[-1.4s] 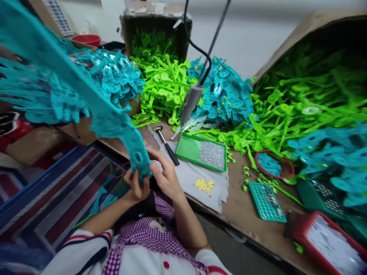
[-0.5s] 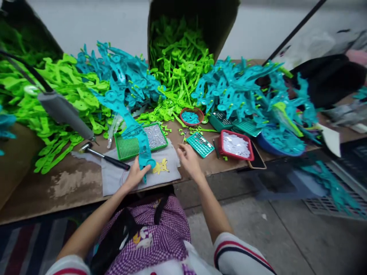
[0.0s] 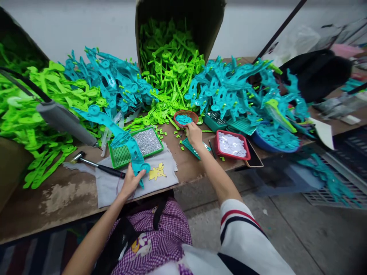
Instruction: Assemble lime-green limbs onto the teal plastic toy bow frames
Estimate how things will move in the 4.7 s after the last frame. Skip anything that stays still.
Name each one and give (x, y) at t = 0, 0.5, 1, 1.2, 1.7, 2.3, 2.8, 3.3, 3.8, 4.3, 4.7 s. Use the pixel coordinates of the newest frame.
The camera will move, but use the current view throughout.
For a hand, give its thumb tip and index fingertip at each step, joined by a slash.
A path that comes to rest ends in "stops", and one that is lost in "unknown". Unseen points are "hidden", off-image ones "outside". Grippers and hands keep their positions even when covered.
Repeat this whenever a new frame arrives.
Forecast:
teal plastic toy bow frame: (122, 137) (124, 136) (126, 138) (128, 136) (130, 137) stops
right hand: (186, 127)/(184, 128) (175, 138)/(172, 139) (196, 141)/(193, 140) (193, 142)/(191, 142) (192, 139)/(191, 140) (188, 139)/(185, 139) (145, 155)/(140, 156) (141, 153)/(143, 156) (163, 157)/(162, 148) (196, 143)/(198, 147) (143, 156)/(143, 156)

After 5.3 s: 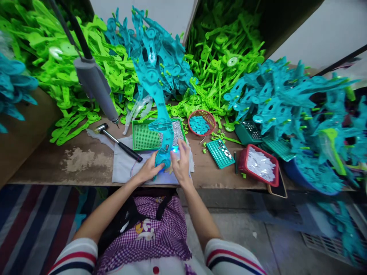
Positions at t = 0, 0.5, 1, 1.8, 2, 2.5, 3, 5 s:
teal plastic toy bow frame: (162, 122) (183, 139) (158, 160) (163, 165) (163, 166) (164, 165) (160, 166) (159, 164)
left hand: (164, 163)/(162, 151) (157, 179)/(161, 175) (162, 178)/(164, 181) (170, 173)/(167, 175) (172, 177)/(166, 179) (172, 178)/(171, 177) (156, 199)/(159, 201) (134, 171)/(134, 170)
right hand: (170, 149)/(171, 138) (193, 149)/(191, 145) (171, 157)/(166, 153) (170, 176)/(165, 170) (169, 176)/(165, 175) (176, 174)/(172, 172) (143, 169)/(140, 163) (237, 173)/(232, 185)

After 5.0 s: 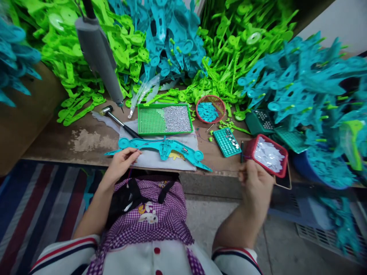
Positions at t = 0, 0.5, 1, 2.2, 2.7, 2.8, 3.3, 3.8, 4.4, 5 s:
left hand: (141, 152)/(140, 153) (143, 161)/(153, 157) (147, 170)/(155, 163) (154, 159)/(153, 151) (159, 149)/(158, 151) (160, 150)/(159, 151) (158, 151)/(161, 151) stops
right hand: (248, 159)/(240, 171) (237, 174)/(226, 170) (150, 173)/(144, 166) (175, 147)/(173, 149) (178, 152)/(178, 156) (175, 153)/(176, 157) (170, 154)/(169, 155) (169, 152)/(170, 157) (169, 154)/(169, 157) (167, 153)/(167, 154)

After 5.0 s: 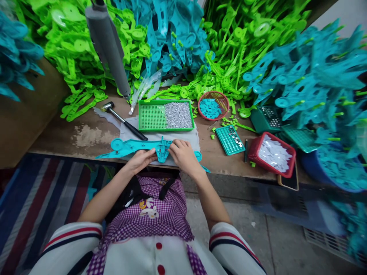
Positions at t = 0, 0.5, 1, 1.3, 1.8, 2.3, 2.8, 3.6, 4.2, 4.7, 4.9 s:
teal plastic toy bow frame: (162, 149) (162, 151) (162, 150) (162, 150) (160, 150) (160, 150) (159, 151) (159, 151) (160, 151) (160, 149) (155, 148)
left hand: (159, 149)/(161, 151) (154, 152)/(154, 155) (159, 153)/(154, 150) (158, 148)/(155, 150) (150, 144)/(150, 147) (143, 143)/(143, 146) (143, 143)/(144, 145) (143, 143)/(143, 146) (133, 133)/(134, 138) (99, 132)/(100, 136) (97, 139)/(95, 140)
right hand: (167, 150)/(168, 151) (165, 149)/(167, 150) (163, 149)/(164, 153) (163, 151)/(164, 151) (164, 148)/(163, 149) (164, 153)/(161, 154) (164, 165)/(161, 156) (164, 162)/(160, 157) (172, 161)/(174, 164) (162, 142)/(162, 143) (174, 142)/(173, 144)

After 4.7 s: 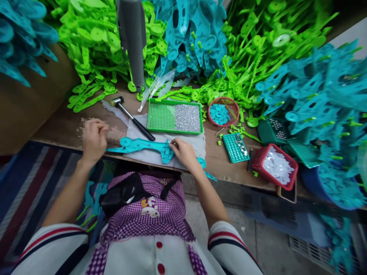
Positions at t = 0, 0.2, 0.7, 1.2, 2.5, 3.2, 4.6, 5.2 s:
lime-green plastic bow limb: hidden hidden hidden hidden hidden hidden (146, 143) (118, 133)
translucent plastic blade piece: (116, 112) (116, 112) (116, 112) (116, 112) (116, 112) (116, 112) (97, 114) (97, 114)
left hand: (108, 128)/(108, 132) (104, 134)/(101, 135) (106, 136)/(108, 137) (113, 138)/(109, 145) (127, 155)/(129, 143) (93, 110)/(97, 103) (112, 136)/(115, 131) (103, 150)/(107, 153)
right hand: (169, 144)/(168, 144) (184, 145)/(181, 147) (170, 168)/(170, 171) (186, 164)/(189, 162) (216, 121)/(211, 121) (152, 156)/(145, 146) (154, 146)/(153, 145) (128, 137)/(129, 139)

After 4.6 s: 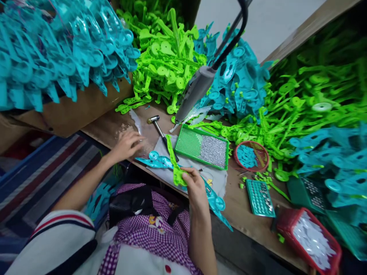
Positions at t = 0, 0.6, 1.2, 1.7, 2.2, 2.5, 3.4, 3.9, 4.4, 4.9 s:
lime-green plastic bow limb: (175, 163) (148, 144) (150, 145) (150, 147) (148, 149) stops
left hand: (143, 146)/(146, 142) (131, 155)/(132, 159) (144, 178)/(144, 182) (138, 170)/(139, 172) (139, 171)/(141, 173) (146, 168)/(149, 170) (151, 160)/(155, 158) (153, 162)/(154, 160) stops
right hand: (182, 169)/(179, 167) (156, 151)/(155, 153) (155, 153)/(156, 156) (155, 154)/(156, 157) (146, 173)/(145, 168) (163, 162)/(157, 154) (149, 137)/(150, 140) (148, 140)/(150, 142) stops

